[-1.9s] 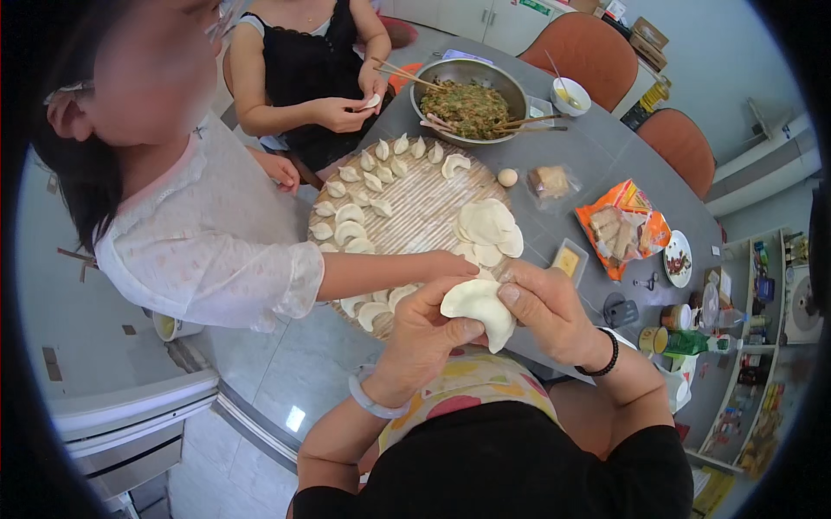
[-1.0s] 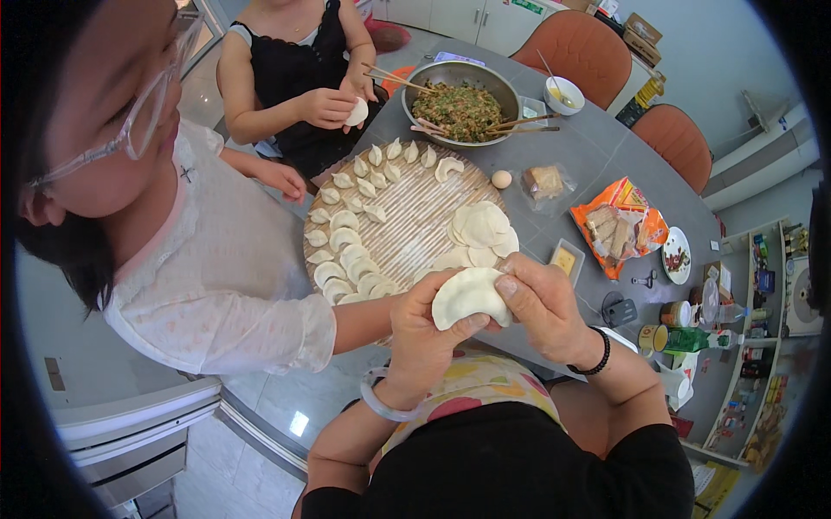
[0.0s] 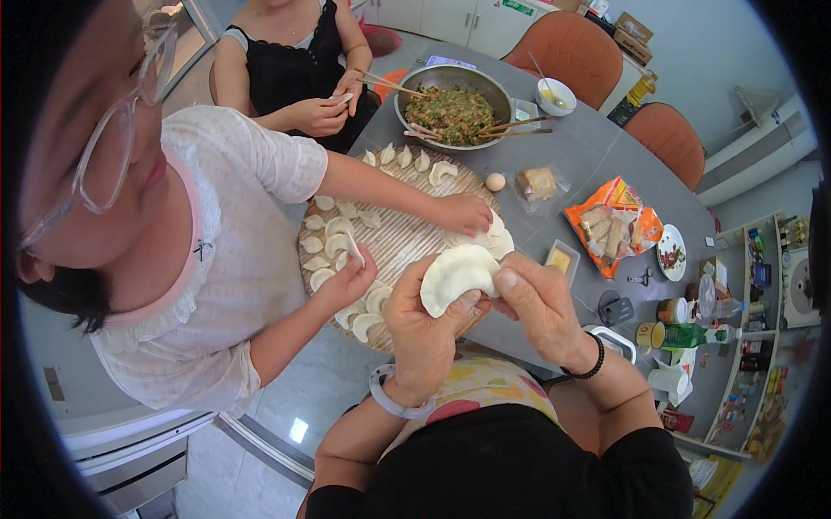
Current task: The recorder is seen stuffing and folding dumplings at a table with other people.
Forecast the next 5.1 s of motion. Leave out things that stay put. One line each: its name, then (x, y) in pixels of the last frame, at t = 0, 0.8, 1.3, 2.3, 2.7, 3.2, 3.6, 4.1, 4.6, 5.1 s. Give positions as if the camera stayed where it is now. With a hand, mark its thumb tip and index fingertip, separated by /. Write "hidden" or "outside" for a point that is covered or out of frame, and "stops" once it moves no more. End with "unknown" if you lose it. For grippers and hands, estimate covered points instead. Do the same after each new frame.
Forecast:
crescent-shaped white dumpling: (458, 275) (458, 261) (511, 277) (471, 291) (468, 317) (397, 342) (373, 338) stops
left hand: (474, 289)/(454, 258) (472, 275)/(450, 242) (481, 293)/(496, 262) (462, 299)/(457, 282) (444, 296)/(460, 279) (385, 360)/(388, 351) (376, 350)/(375, 340) (372, 358)/(369, 346) (399, 346)/(399, 336) (419, 295)/(429, 281)
right hand: (495, 279)/(494, 299) (498, 283)/(489, 304) (497, 298)/(485, 269) (479, 302)/(474, 275) (482, 315)/(475, 291) (410, 338)/(400, 327) (393, 339)/(382, 329) (443, 298)/(442, 285) (435, 283)/(437, 279) (440, 286)/(442, 283)

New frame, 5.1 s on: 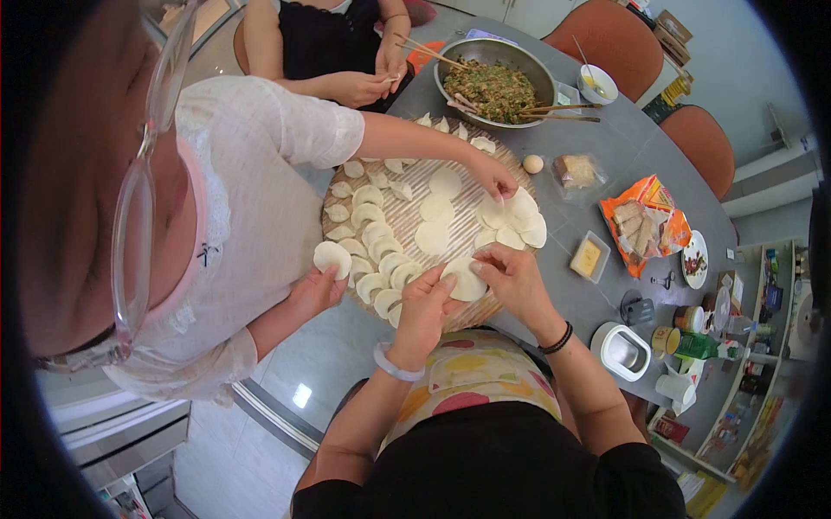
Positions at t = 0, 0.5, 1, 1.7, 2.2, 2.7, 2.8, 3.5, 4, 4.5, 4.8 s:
round dumpling wrapper / dumpling: (465, 279) (457, 286) (493, 273) (505, 235) (510, 230) (511, 222) (516, 222) (527, 207) (528, 210) (496, 154) (488, 143)
left hand: (452, 276)/(463, 262) (452, 266)/(459, 262) (488, 277)/(488, 253) (508, 256)/(502, 228) (509, 237)/(503, 215) (501, 211)/(513, 210) (507, 211)/(519, 213) (527, 203)/(534, 206) (524, 202)/(533, 207) (487, 149)/(497, 149) (476, 137)/(484, 135)
right hand: (475, 269)/(476, 265) (468, 281)/(472, 272) (494, 253)/(495, 249) (518, 240)/(519, 223) (516, 219)/(517, 213) (552, 109)/(550, 110) (546, 105)/(544, 108) (562, 103)/(558, 107) (553, 104)/(550, 107) (566, 110)/(557, 116) (566, 117)/(557, 122)

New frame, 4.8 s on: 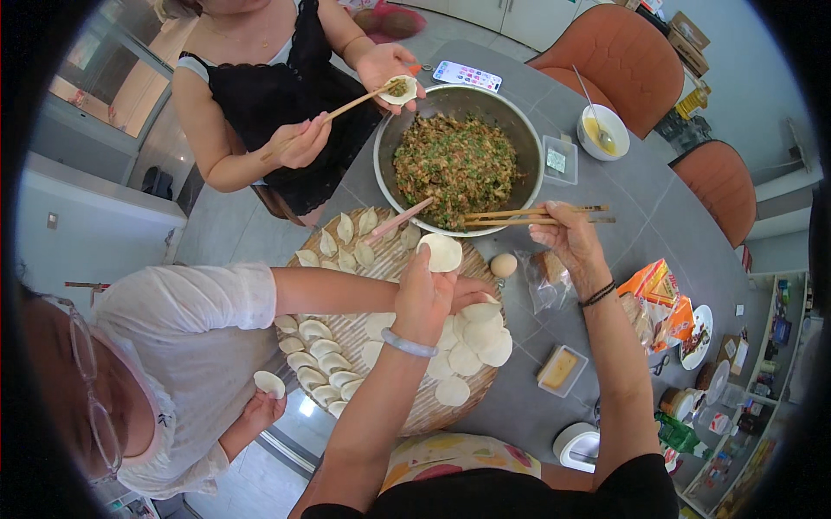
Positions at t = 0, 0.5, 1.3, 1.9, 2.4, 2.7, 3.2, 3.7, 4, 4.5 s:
round dumpling wrapper / dumpling: (440, 253) (445, 247) (458, 232) (465, 259) (455, 272) (463, 271) (468, 251) (459, 249) (465, 261) (458, 266)
pair of wooden chopsticks: (539, 215) (555, 216) (590, 269) (576, 255) (582, 259) (579, 259) (583, 236) (592, 223) (576, 247) (570, 253)
left hand: (426, 244)/(440, 236) (424, 239)/(444, 228) (416, 210)/(458, 204) (418, 223)/(470, 224) (406, 236)/(467, 237) (410, 233)/(472, 233) (418, 220)/(472, 215) (412, 218)/(458, 213) (422, 226)/(476, 230) (416, 230)/(475, 238)
right hand: (553, 203)/(540, 207) (583, 206)/(567, 207) (627, 279)/(620, 257) (636, 227)/(620, 228) (650, 235)/(632, 230) (645, 238)/(625, 235) (647, 223)/(626, 222) (650, 199)/(629, 203) (632, 218)/(613, 221) (628, 220)/(609, 223)

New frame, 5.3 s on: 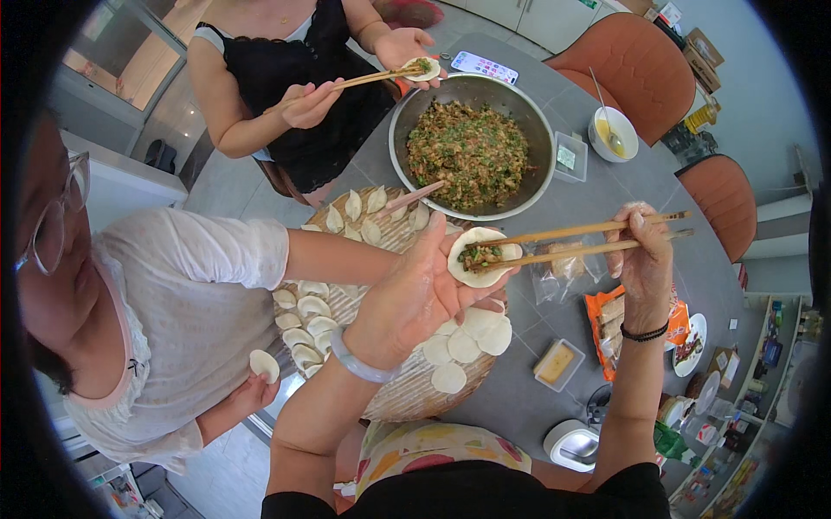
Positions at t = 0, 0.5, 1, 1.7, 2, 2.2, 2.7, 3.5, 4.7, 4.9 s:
round dumpling wrapper / dumpling: (480, 257) (484, 256) (480, 251) (475, 267) (492, 347) (472, 415) outside outside outside outside
pair of wooden chopsticks: (582, 241) (588, 239) (587, 236) (555, 186) stops
left hand: (436, 214)/(495, 233) (441, 212)/(497, 232) (440, 210)/(494, 225) (486, 298)/(484, 240) (506, 387)/(501, 315) (485, 445)/(488, 383) outside/(315, 502) outside outside outside
right hand: (642, 212)/(621, 218) (648, 213)/(626, 221) (646, 210)/(624, 215) (548, 201)/(556, 196) (520, 368)/(520, 316) (493, 433)/(509, 383) outside outside outside outside

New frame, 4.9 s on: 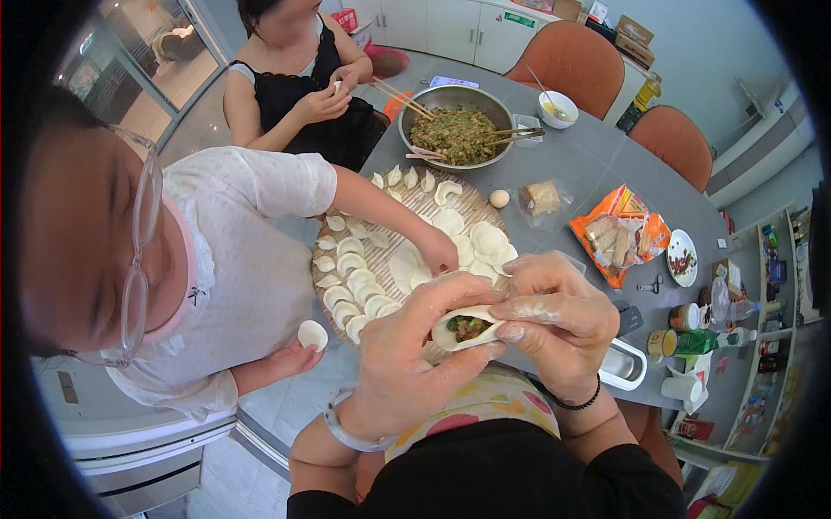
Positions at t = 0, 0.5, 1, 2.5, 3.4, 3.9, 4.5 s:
round dumpling wrapper / dumpling: (467, 328) (458, 339) (449, 341) (457, 337) (447, 360) (451, 355) (444, 350)
left hand: (491, 346)/(478, 281) (481, 359)/(460, 287) (463, 358)/(441, 290) (440, 322)/(465, 316) (446, 341)/(461, 334) (440, 342)/(454, 333) (429, 337)/(450, 325)
right hand: (500, 333)/(507, 310) (475, 352)/(485, 326) (454, 350)/(460, 326) (476, 277)/(471, 313) (458, 322)/(473, 323) (457, 322)/(473, 334) (445, 323)/(459, 336)

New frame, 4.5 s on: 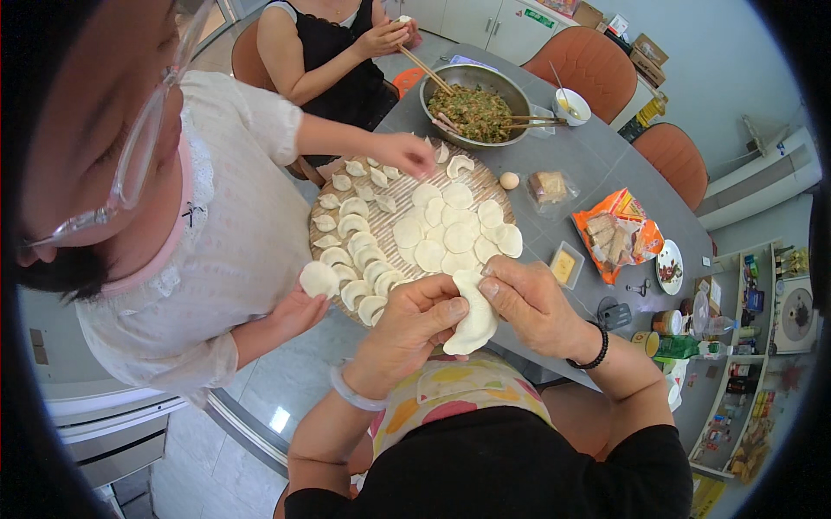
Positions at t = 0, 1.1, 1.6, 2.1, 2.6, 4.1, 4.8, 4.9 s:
round dumpling wrapper / dumpling: (474, 315) (464, 274) (465, 273) (460, 266) (457, 257) (493, 290) (447, 314) (433, 320)
left hand: (460, 300)/(476, 291) (471, 291)/(469, 257) (475, 291)/(465, 253) (474, 285)/(458, 250) (474, 271)/(450, 238) (469, 298)/(470, 275) (449, 340)/(467, 337) (429, 354)/(440, 350)
right hand: (483, 284)/(490, 302) (491, 262)/(490, 285) (496, 257)/(492, 282) (496, 258)/(495, 282) (496, 252)/(498, 282) (483, 319)/(478, 288) (458, 318)/(451, 300) (445, 321)/(436, 307)

